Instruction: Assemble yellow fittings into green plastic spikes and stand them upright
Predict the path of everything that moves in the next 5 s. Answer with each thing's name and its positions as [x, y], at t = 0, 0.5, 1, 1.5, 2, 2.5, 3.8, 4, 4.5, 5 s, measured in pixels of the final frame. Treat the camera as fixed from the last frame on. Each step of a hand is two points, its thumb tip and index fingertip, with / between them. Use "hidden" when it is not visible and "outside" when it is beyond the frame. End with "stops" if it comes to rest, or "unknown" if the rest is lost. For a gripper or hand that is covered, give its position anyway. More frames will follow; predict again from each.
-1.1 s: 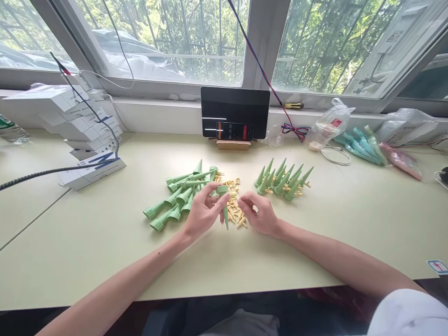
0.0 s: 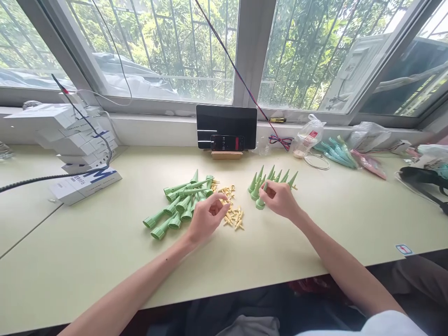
green plastic spike: hidden hidden hidden [211, 202] [211, 202] hidden [214, 200] [214, 200] [214, 199] [219, 194]
left hand: [230, 205]/[228, 203] [227, 204]/[230, 203] [229, 206]/[231, 204] [229, 213]/[233, 213] [223, 216]/[232, 218] [215, 201]/[225, 195] [217, 201]/[214, 203] [216, 201]/[213, 205] [216, 202]/[212, 207] [219, 200]/[219, 200]
right hand: [261, 191]/[267, 198] [267, 192]/[272, 197] [265, 191]/[270, 193] [257, 190]/[260, 199] [235, 207]/[238, 213] stops

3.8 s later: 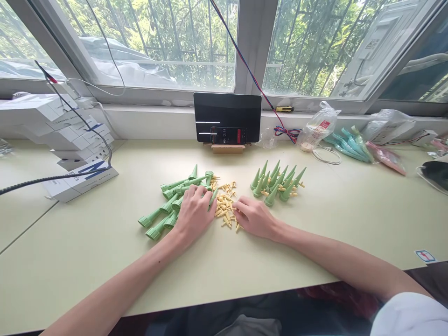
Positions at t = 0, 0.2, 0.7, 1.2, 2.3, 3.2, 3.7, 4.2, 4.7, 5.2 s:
green plastic spike: [213, 198] [213, 198] [213, 197] [218, 193] [234, 206] [226, 190] [222, 189] stops
left hand: [216, 199]/[214, 201] [215, 198]/[212, 203] [215, 200]/[211, 204] [218, 199]/[218, 199] [233, 209]/[234, 206] [226, 199]/[231, 199] [225, 199]/[226, 199] [223, 197]/[227, 200] stops
right hand: [237, 210]/[235, 213] [237, 210]/[235, 214] [237, 210]/[235, 213] [238, 207]/[236, 213] [245, 192]/[246, 202] [239, 204]/[244, 212] [234, 227]/[243, 233] [236, 222]/[238, 226] [242, 218]/[236, 218] [236, 228]/[237, 221]

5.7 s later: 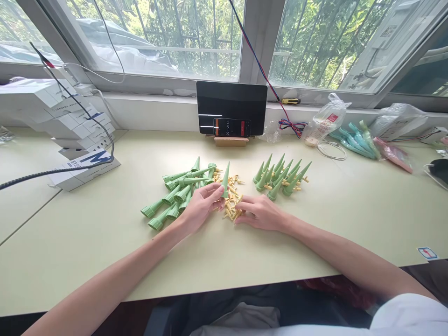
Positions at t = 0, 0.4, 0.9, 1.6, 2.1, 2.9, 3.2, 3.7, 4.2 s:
green plastic spike: [225, 182] [226, 182] [226, 182] [227, 183] [229, 184] [232, 187] stops
small yellow fitting: hidden hidden hidden [238, 214] [244, 191] [242, 193] stops
left hand: [225, 188]/[229, 193] [225, 188]/[230, 193] [226, 189]/[231, 192] [226, 191]/[232, 191] [231, 196]/[235, 193] [234, 201]/[241, 196] [235, 202]/[241, 197] [235, 203]/[238, 194] [234, 203]/[234, 192]
right hand: [235, 222]/[238, 213] [235, 224]/[236, 212] [235, 223]/[237, 213] [235, 221]/[240, 218] [248, 195]/[245, 194] [249, 195]/[242, 195] [248, 196]/[242, 194] [245, 196]/[241, 190] [244, 197]/[239, 192]

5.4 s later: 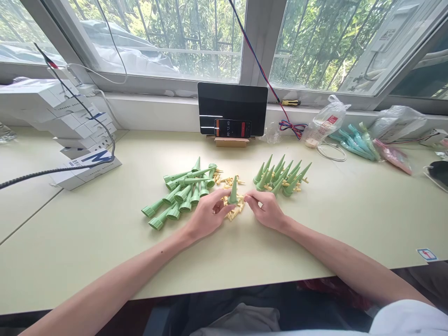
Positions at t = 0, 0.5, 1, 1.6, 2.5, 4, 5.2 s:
green plastic spike: [234, 192] [234, 192] [234, 191] [239, 201] [237, 198] [240, 199] [235, 191]
left hand: [233, 205]/[235, 196] [235, 206]/[236, 195] [235, 206]/[236, 194] [236, 210]/[242, 200] [235, 208]/[239, 197] [238, 213]/[241, 203] [236, 207]/[237, 195]
right hand: [246, 196]/[246, 205] [248, 195]/[250, 209] [244, 198]/[246, 202] [247, 196]/[256, 209] [248, 199]/[249, 211] [248, 197]/[258, 210] [246, 199]/[247, 208]

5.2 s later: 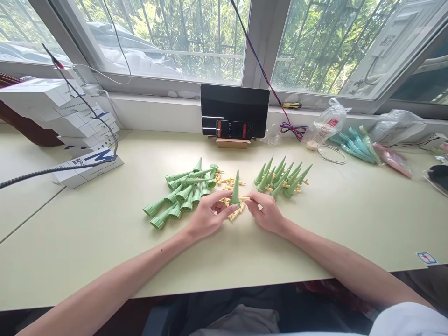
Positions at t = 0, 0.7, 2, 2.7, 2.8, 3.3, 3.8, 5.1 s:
green plastic spike: [236, 191] [235, 192] [241, 201] [237, 194] [237, 191] [236, 192] [239, 195] [234, 189]
left hand: [237, 207]/[238, 195] [237, 207]/[237, 197] [239, 214]/[244, 202] [238, 208]/[240, 198] [238, 208]/[239, 197] [238, 208]/[239, 199] [238, 210]/[240, 198] [237, 204]/[239, 193]
right hand: [246, 200]/[247, 209] [245, 197]/[248, 208] [248, 197]/[260, 210] [246, 198]/[243, 195] [244, 200]/[241, 196] [245, 200]/[244, 206] [247, 199]/[252, 213] [242, 205]/[240, 195]

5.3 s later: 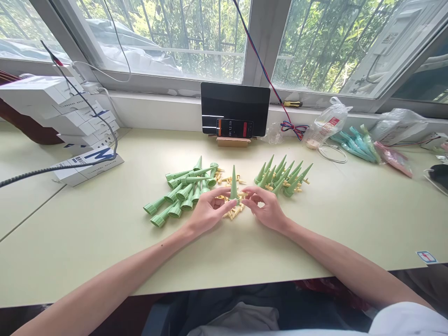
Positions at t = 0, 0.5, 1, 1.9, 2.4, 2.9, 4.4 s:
green plastic spike: [234, 188] [234, 189] [235, 192] [238, 196] [240, 203] [247, 209] [239, 200]
left hand: [238, 201]/[239, 193] [236, 199]/[238, 196] [238, 203]/[241, 200] [240, 212]/[239, 202] [239, 214]/[243, 204] [237, 211]/[247, 203] [236, 207]/[243, 198]
right hand: [243, 201]/[242, 194] [245, 203]/[242, 198] [247, 205]/[243, 201] [249, 203]/[247, 208] [250, 200]/[252, 211] [248, 199]/[254, 210] [245, 197]/[251, 210]

